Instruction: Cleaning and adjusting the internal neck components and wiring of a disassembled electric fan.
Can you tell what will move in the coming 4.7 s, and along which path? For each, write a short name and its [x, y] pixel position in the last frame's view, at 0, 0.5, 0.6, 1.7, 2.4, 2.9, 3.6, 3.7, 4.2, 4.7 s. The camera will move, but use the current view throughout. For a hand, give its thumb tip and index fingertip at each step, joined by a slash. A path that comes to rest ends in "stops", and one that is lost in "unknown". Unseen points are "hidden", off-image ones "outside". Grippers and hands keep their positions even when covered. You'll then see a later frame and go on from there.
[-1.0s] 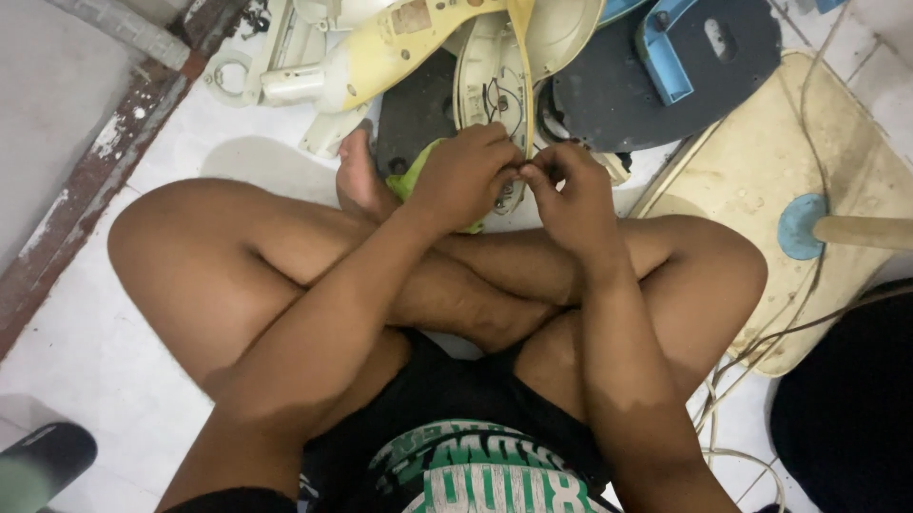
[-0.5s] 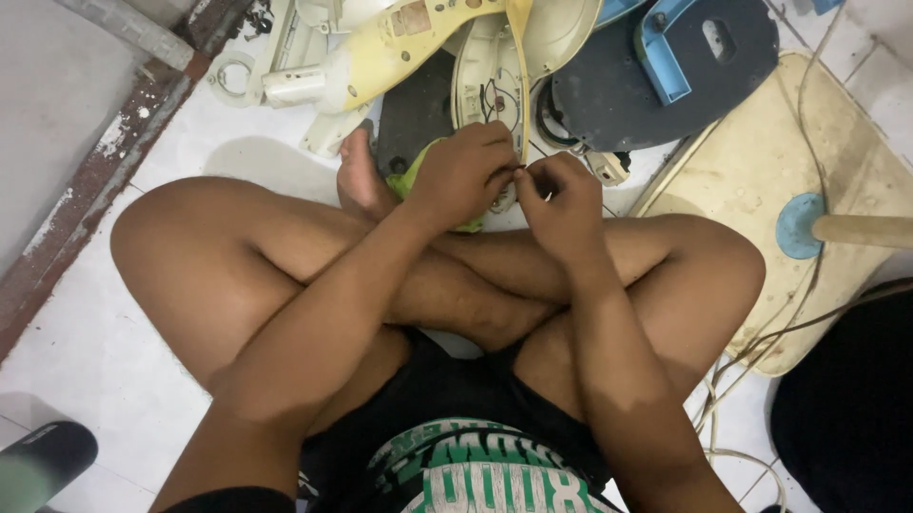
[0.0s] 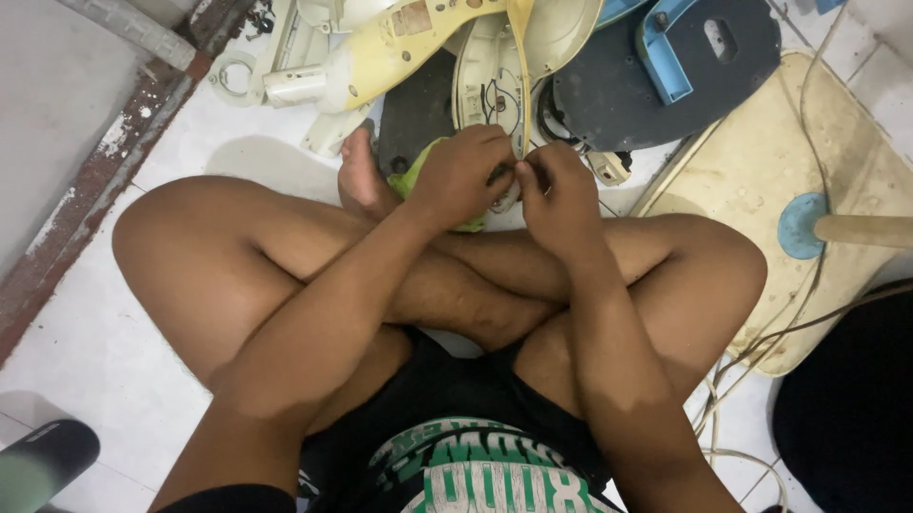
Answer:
left hand: [514, 172]/[510, 158] [505, 168]/[504, 163] [508, 167]/[504, 167] [511, 162]/[504, 160] [482, 166]/[482, 161] [445, 169]/[434, 154] [465, 155]/[458, 141] [475, 152]/[483, 136] [498, 157]/[493, 164] [495, 167]/[483, 172]
right hand: [519, 164]/[524, 175] [522, 171]/[522, 171] [521, 172]/[522, 172] [520, 170]/[513, 165] [546, 158]/[532, 149] [494, 174]/[504, 159] [510, 171]/[510, 165] [509, 167]/[510, 161] [518, 174]/[507, 176] [627, 127]/[626, 137]

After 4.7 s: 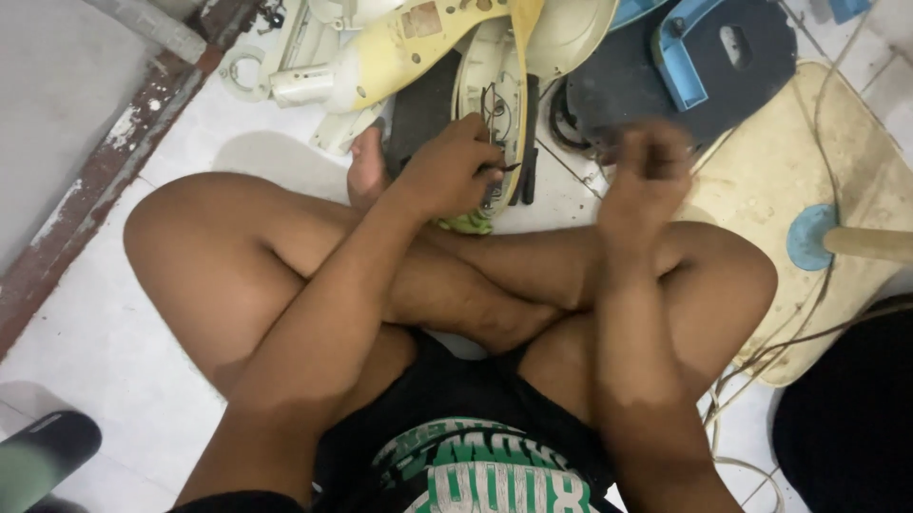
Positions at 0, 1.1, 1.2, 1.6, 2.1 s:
left hand: [505, 168]/[492, 172] [496, 167]/[492, 162] [503, 172]/[501, 169] [491, 176]/[489, 192] [427, 88]/[437, 84]
right hand: [638, 130]/[637, 140] [512, 166]/[505, 158] [513, 168]/[505, 158] [485, 176]/[489, 154] [486, 188]/[491, 182]

